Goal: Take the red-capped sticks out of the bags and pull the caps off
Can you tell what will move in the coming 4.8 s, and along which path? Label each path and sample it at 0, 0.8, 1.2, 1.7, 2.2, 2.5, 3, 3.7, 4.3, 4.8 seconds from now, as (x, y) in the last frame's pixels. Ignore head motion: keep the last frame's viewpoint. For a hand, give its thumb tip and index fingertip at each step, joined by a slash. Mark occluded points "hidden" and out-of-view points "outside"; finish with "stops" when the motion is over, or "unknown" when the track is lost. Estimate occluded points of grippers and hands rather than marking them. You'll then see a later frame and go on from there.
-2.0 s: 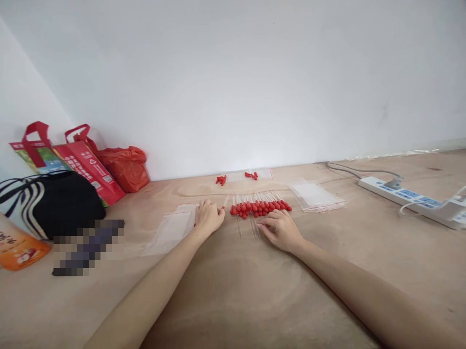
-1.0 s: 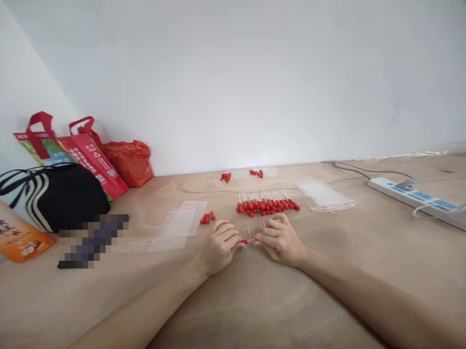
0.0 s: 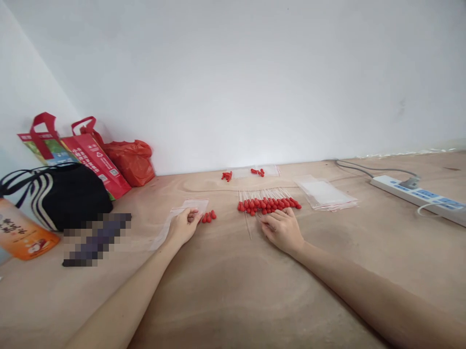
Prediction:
red rubber cap: hidden (250, 211) (251, 212) (251, 229) (245, 235) (247, 229) (246, 238) (199, 204) (195, 215) (198, 215)
clear glass stick: hidden hidden hidden (252, 215) (257, 229) (260, 229) (255, 237) (258, 214) (252, 223) (254, 225)
left hand: (201, 214)/(199, 213) (252, 214)/(251, 213) (253, 213)/(252, 215) (250, 235)/(250, 237) (235, 240)/(241, 238) (248, 234)/(252, 225) (248, 239)/(247, 241) (200, 209)/(198, 201) (197, 212)/(196, 213) (204, 211)/(203, 211)
right hand: (265, 221)/(263, 226) (254, 245)/(254, 219) (260, 243)/(258, 219) (259, 242)/(258, 221) (258, 238)/(253, 222) (260, 232)/(254, 226) (260, 238)/(259, 239) (266, 220)/(261, 217) (254, 224)/(254, 224) (255, 221)/(256, 222)

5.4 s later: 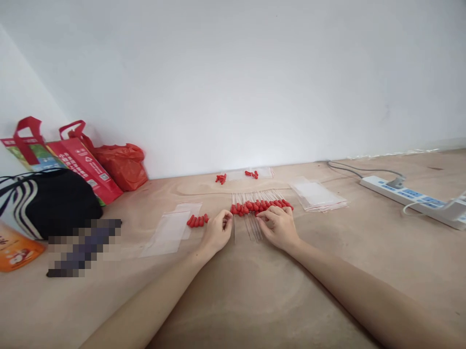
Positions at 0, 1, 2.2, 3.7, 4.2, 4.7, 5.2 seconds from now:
red rubber cap: (232, 210) (239, 218) (238, 245) (187, 218) (189, 221) stops
clear glass stick: hidden (235, 206) (247, 244) (260, 230) hidden hidden hidden
left hand: (229, 221)/(232, 220) (234, 220)/(238, 228) (235, 243)/(237, 250) (192, 218)/(191, 215) (192, 217)/(191, 215) (221, 220)/(222, 218) (238, 214)/(234, 213)
right hand: (261, 218)/(258, 219) (249, 225)/(244, 225) (253, 243)/(253, 244) (259, 237)/(260, 230) (266, 252)/(258, 225) (265, 250)/(259, 226) (259, 245)/(257, 226)

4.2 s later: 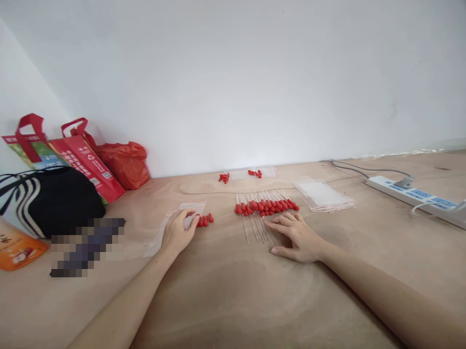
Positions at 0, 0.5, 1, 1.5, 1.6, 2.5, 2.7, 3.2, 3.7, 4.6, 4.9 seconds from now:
red rubber cap: hidden hidden (238, 209) (237, 208) (234, 207) (249, 239) (248, 243) (230, 236) (197, 211) hidden hidden
clear glass stick: hidden hidden hidden hidden (239, 198) (256, 239) (256, 243) (269, 230) (273, 215) hidden hidden
left hand: (197, 216)/(196, 214) (227, 220)/(227, 217) (243, 214)/(238, 213) (238, 209)/(239, 210) (234, 208)/(236, 209) (248, 241)/(250, 242) (247, 243)/(249, 248) (231, 237)/(236, 239) (197, 214)/(199, 207) (232, 222)/(231, 214) (244, 209)/(242, 206)
right hand: (273, 253)/(264, 225) (271, 250)/(264, 226) (266, 245)/(262, 226) (263, 243)/(262, 227) (264, 241)/(263, 226) (259, 241)/(256, 241) (260, 242)/(259, 245) (272, 233)/(268, 233) (282, 221)/(273, 217) (261, 240)/(265, 230) (261, 243)/(261, 228)

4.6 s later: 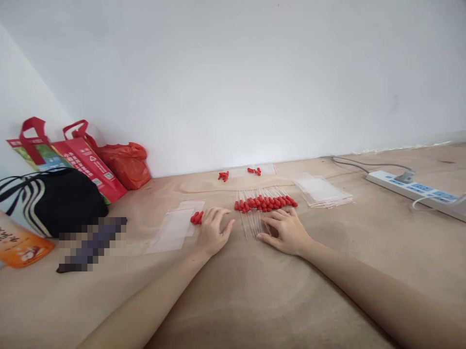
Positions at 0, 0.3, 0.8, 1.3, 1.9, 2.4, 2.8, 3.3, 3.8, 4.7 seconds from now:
red rubber cap: hidden (238, 205) (236, 211) (234, 218) (247, 237) (246, 239) (246, 240) (203, 212) (200, 218) hidden
clear glass stick: hidden hidden hidden (245, 202) (258, 236) (256, 238) (257, 240) (270, 210) (269, 220) hidden
left hand: (230, 219)/(229, 212) (243, 206)/(241, 203) (253, 203)/(256, 201) (229, 224)/(236, 221) (247, 243)/(252, 233) (244, 239)/(246, 242) (240, 238)/(243, 243) (202, 213)/(206, 205) (206, 217)/(206, 216) (235, 223)/(241, 221)
right hand: (259, 236)/(263, 227) (259, 239)/(259, 224) (268, 218)/(266, 219) (269, 224)/(264, 206) (258, 237)/(252, 233) (261, 238)/(257, 240) (267, 238)/(263, 240) (281, 216)/(271, 212) (275, 221)/(269, 220) (259, 240)/(262, 222)

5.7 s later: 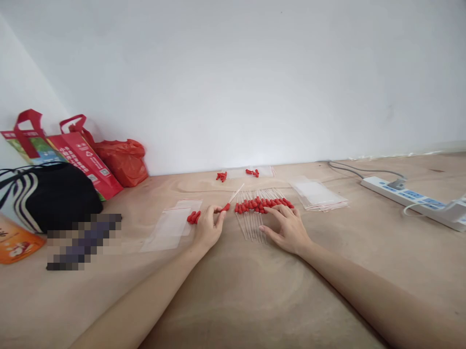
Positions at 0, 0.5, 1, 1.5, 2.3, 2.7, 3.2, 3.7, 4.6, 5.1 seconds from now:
red rubber cap: (221, 210) (242, 233) (247, 221) (249, 222) (243, 241) (242, 239) (227, 222) (188, 203) (184, 213) (187, 214)
clear glass stick: hidden (254, 231) (259, 222) (261, 223) (252, 242) (251, 239) (256, 214) (254, 218) (246, 226) hidden
red rubber cap: (226, 207) (218, 205) (226, 205) (234, 206) stops
clear glass stick: (237, 193) (226, 196) hidden hidden hidden hidden hidden hidden hidden hidden
left hand: (223, 211)/(223, 212) (237, 233)/(240, 231) (225, 201)/(226, 197) (228, 206)/(228, 209) (243, 242)/(240, 249) (241, 239)/(240, 246) (223, 223)/(227, 227) (190, 207)/(186, 203) (184, 204)/(187, 211) (180, 204)/(184, 210)
right hand: (262, 227)/(264, 210) (258, 230)/(252, 227) (263, 224)/(258, 224) (264, 224)/(261, 225) (255, 242)/(254, 241) (256, 241)/(256, 240) (271, 222)/(261, 218) (258, 218)/(256, 221) (244, 235)/(248, 227) (260, 217)/(264, 225)

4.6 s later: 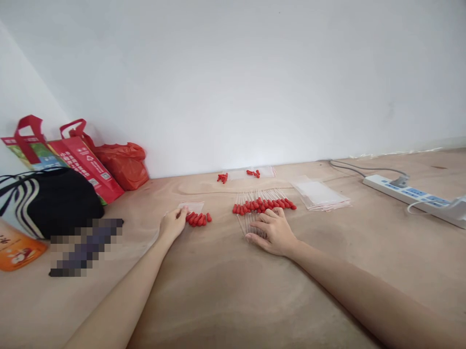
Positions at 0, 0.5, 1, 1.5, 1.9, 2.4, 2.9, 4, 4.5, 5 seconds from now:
red rubber cap: (235, 209) (235, 209) (235, 209) (229, 203) (235, 227) (242, 235) (243, 247) (182, 217) (185, 217) (189, 217)
clear glass stick: hidden hidden hidden (232, 194) (250, 215) (252, 235) (252, 245) (271, 223) hidden hidden
left hand: (186, 207)/(189, 214) (182, 207)/(186, 212) (230, 207)/(226, 210) (230, 202)/(227, 210) (232, 228)/(232, 232) (239, 239)/(240, 239) (245, 248)/(244, 249) (191, 212)/(190, 214) (216, 214)/(215, 214) (258, 208)/(259, 205)
right hand: (247, 237)/(251, 229) (263, 219)/(267, 227) (269, 212)/(274, 222) (268, 221)/(275, 225) (265, 217)/(270, 222) (256, 238)/(252, 233) (257, 246)/(254, 246) (280, 223)/(272, 223) (266, 230)/(269, 227) (266, 227)/(268, 222)

